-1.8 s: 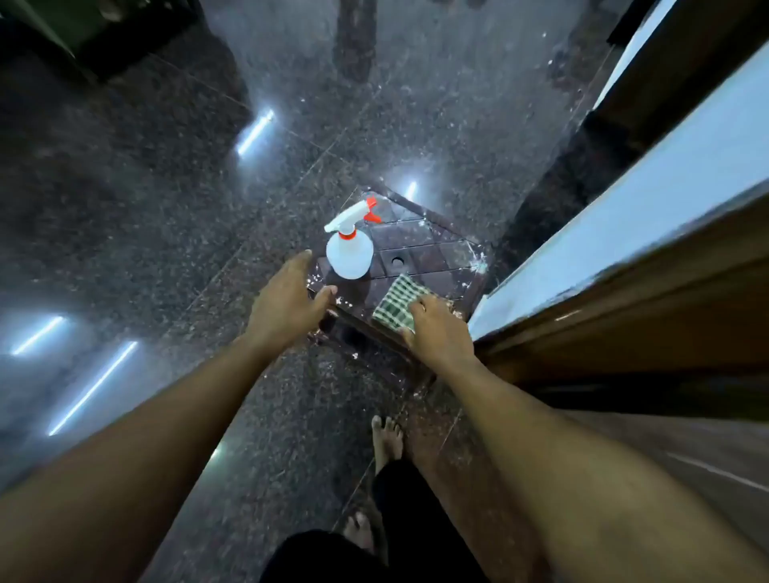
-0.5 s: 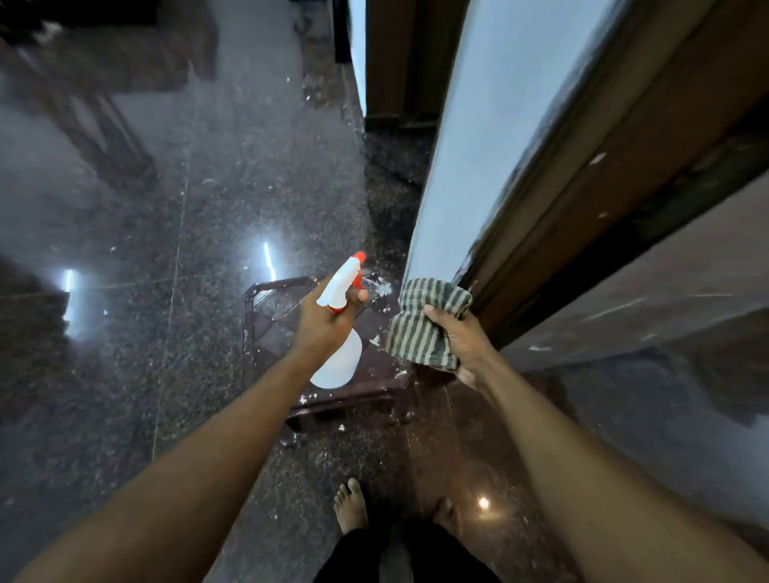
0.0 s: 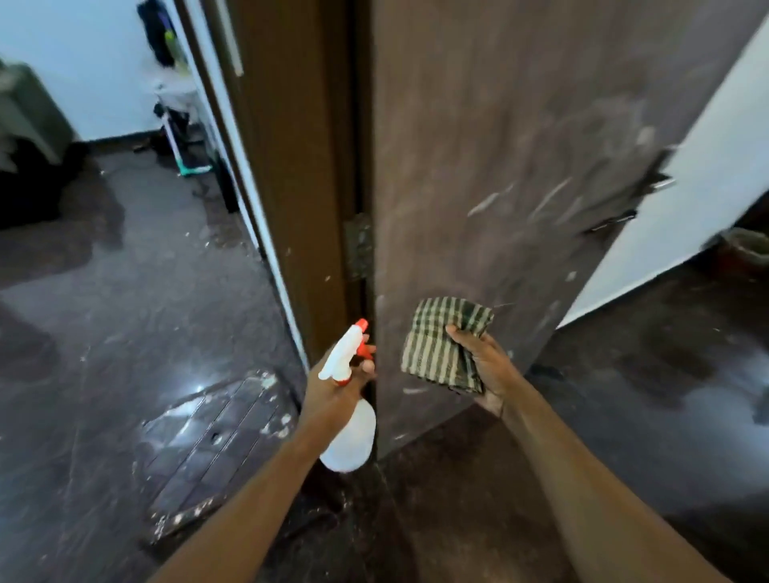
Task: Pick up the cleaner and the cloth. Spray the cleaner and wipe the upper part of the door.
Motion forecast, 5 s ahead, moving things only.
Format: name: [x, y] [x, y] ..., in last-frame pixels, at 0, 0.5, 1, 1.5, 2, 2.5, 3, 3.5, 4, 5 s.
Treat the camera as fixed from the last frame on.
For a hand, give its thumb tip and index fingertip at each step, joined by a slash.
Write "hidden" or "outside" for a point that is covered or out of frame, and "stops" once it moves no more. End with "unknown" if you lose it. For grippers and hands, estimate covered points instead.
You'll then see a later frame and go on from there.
white spray bottle with red nozzle: [348, 409] [513, 210] outside hidden hidden hidden hidden hidden hidden outside
green checkered cloth: [445, 344] [688, 108] hidden hidden hidden hidden hidden hidden hidden hidden
left hand: [369, 361]/[364, 330] [578, 95]/[564, 83] unknown
right hand: [445, 329]/[436, 328] [707, 84]/[679, 85] unknown

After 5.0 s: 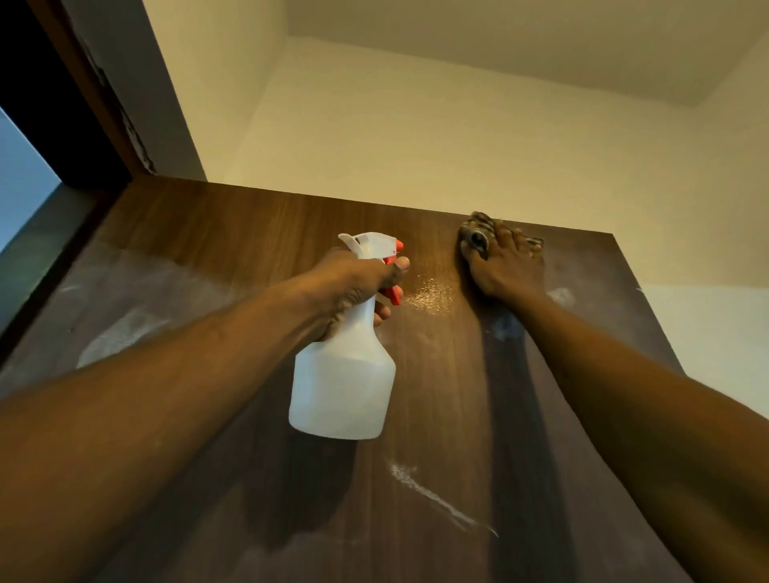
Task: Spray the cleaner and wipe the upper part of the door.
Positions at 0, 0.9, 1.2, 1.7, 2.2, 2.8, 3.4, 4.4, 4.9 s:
white spray bottle with red nozzle: [346, 356] [448, 337] [500, 347] [547, 370] [585, 446] [554, 469] [460, 479] [192, 512] [107, 535]
green checkered cloth: [493, 238] [518, 264] [570, 230] [602, 237] [631, 297] [608, 310] [534, 310] [483, 315] [420, 350]
left hand: [409, 261]/[390, 275] [507, 250]/[479, 269] [560, 258]/[533, 273] [604, 279]/[569, 284] [634, 335]/[611, 352] [603, 346]/[570, 357] [505, 344]/[485, 350] [288, 346]/[282, 357] [223, 351]/[217, 368]
right hand: [465, 244]/[489, 223] [511, 283]/[513, 245] [551, 235]/[556, 216] [594, 245]/[597, 226] [627, 311]/[633, 280] [587, 323]/[595, 288] [518, 336]/[522, 292] [461, 333]/[476, 291] [409, 383]/[417, 328]

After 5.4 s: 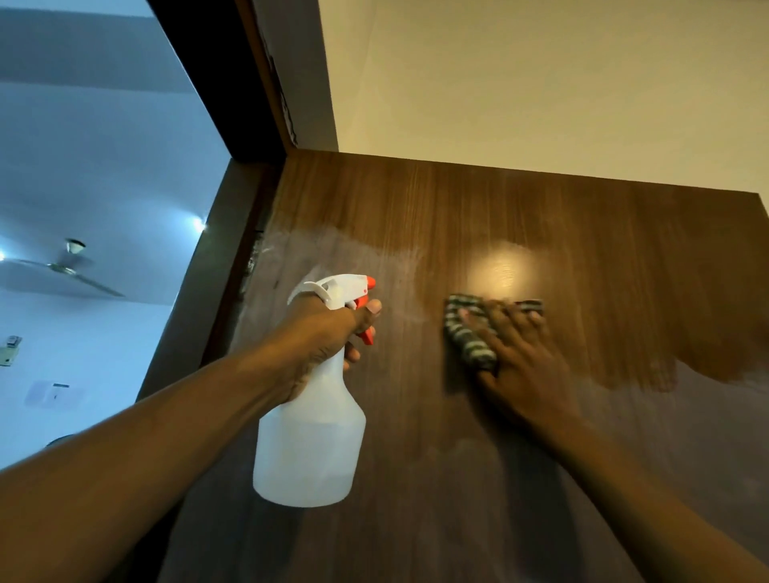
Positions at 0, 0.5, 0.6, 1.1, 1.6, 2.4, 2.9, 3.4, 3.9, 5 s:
white spray bottle with red nozzle: [315, 411] [205, 391] [192, 399] [147, 397] [128, 436] [109, 573] [190, 576] [285, 578] outside outside
green checkered cloth: [483, 326] [348, 295] [363, 310] [266, 273] [259, 290] [278, 443] [368, 390] [457, 370] [567, 374] [708, 436]
left hand: [377, 298]/[368, 309] [266, 285]/[257, 290] [255, 290]/[247, 298] [208, 286]/[199, 300] [199, 315]/[199, 332] [204, 419]/[203, 435] [272, 423]/[274, 425] [351, 429]/[347, 432] [446, 458]/[437, 462] [580, 448]/[572, 459]
right hand: [477, 359]/[471, 311] [338, 324]/[336, 280] [359, 340]/[358, 295] [245, 306]/[250, 266] [228, 338]/[236, 292] [260, 491]/[256, 431] [356, 428]/[354, 372] [438, 403]/[446, 350] [542, 398]/[558, 350] [684, 461]/[704, 408]

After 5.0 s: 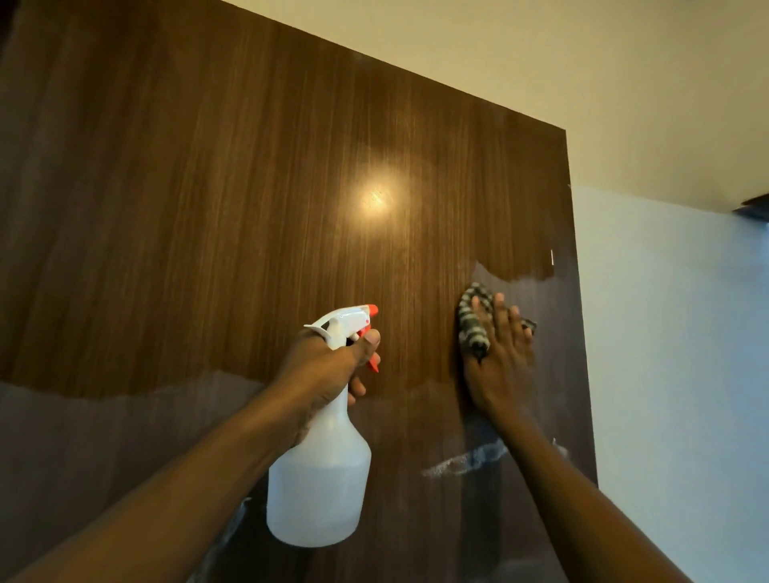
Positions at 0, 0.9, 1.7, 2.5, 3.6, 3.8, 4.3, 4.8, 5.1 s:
white spray bottle with red nozzle: [324, 445] [453, 426] [513, 465] outside outside outside outside outside outside
green checkered cloth: [485, 320] [498, 297] [547, 358] [570, 403] [501, 422] [421, 400] [386, 392] [382, 395] [339, 488]
left hand: [374, 326]/[366, 336] [486, 328]/[472, 340] [546, 364]/[517, 365] [540, 487]/[501, 478] [405, 507]/[400, 512] [375, 502]/[377, 503] [310, 502]/[289, 491] [207, 531]/[210, 540] [146, 542]/[149, 518]
right hand: [466, 340]/[487, 300] [483, 324]/[486, 282] [537, 383]/[535, 342] [551, 425]/[562, 384] [479, 449]/[491, 398] [400, 441]/[407, 379] [359, 428]/[377, 369] [355, 425]/[379, 371] [316, 531]/[322, 466]

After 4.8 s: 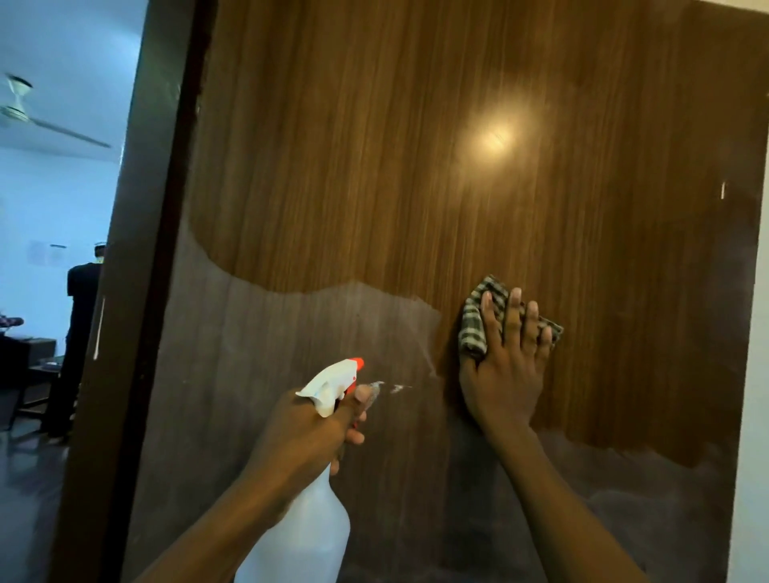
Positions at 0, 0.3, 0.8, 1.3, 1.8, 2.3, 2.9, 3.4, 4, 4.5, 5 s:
white spray bottle with red nozzle: [303, 495] [269, 487] [220, 494] [105, 475] [19, 462] outside outside outside outside outside outside
green checkered cloth: [495, 320] [450, 391] [382, 386] [317, 364] [238, 311] [201, 216] [207, 352] [287, 410] [357, 406] [430, 447] [483, 484]
left hand: [362, 383]/[359, 396] [326, 380]/[319, 374] [282, 372]/[276, 372] [186, 356]/[191, 360] [95, 345]/[119, 341] [71, 336]/[85, 322] [72, 412]/[68, 388] [79, 460]/[97, 444] [194, 462]/[195, 455] [259, 469]/[262, 461] [349, 497]/[332, 477]
right hand: [468, 342]/[493, 299] [430, 419]/[436, 372] [367, 415]/[368, 365] [306, 392]/[304, 343] [216, 339]/[224, 289] [173, 240]/[195, 195] [178, 372]/[205, 326] [262, 428]/[290, 385] [334, 417]/[364, 380] [407, 462]/[434, 424] [463, 505]/[484, 459]

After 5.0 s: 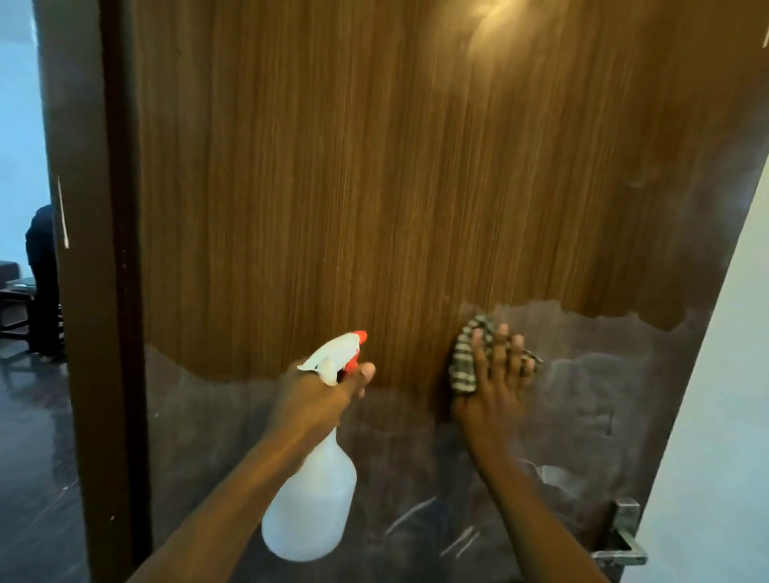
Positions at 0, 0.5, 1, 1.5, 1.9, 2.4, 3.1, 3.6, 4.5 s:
white spray bottle with red nozzle: [314, 463] [353, 463] [392, 453] [484, 441] [544, 456] [610, 454] [638, 540] outside outside
green checkered cloth: [483, 353] [431, 342] [488, 320] [540, 316] [699, 356] [650, 372] [671, 419] [624, 399] [580, 411]
left hand: [366, 362]/[344, 350] [407, 372]/[377, 354] [446, 370]/[419, 360] [534, 360]/[500, 350] [594, 386]/[548, 357] [660, 389]/[606, 374] [682, 458]/[614, 431] [621, 493]/[611, 495] [533, 500]/[508, 494]
right hand: [464, 372]/[485, 332] [403, 364]/[413, 322] [463, 343]/[480, 297] [515, 337]/[532, 293] [665, 360]/[725, 338] [625, 385]/[644, 350] [653, 435]/[665, 402] [601, 417]/[616, 377] [552, 430]/[576, 390]

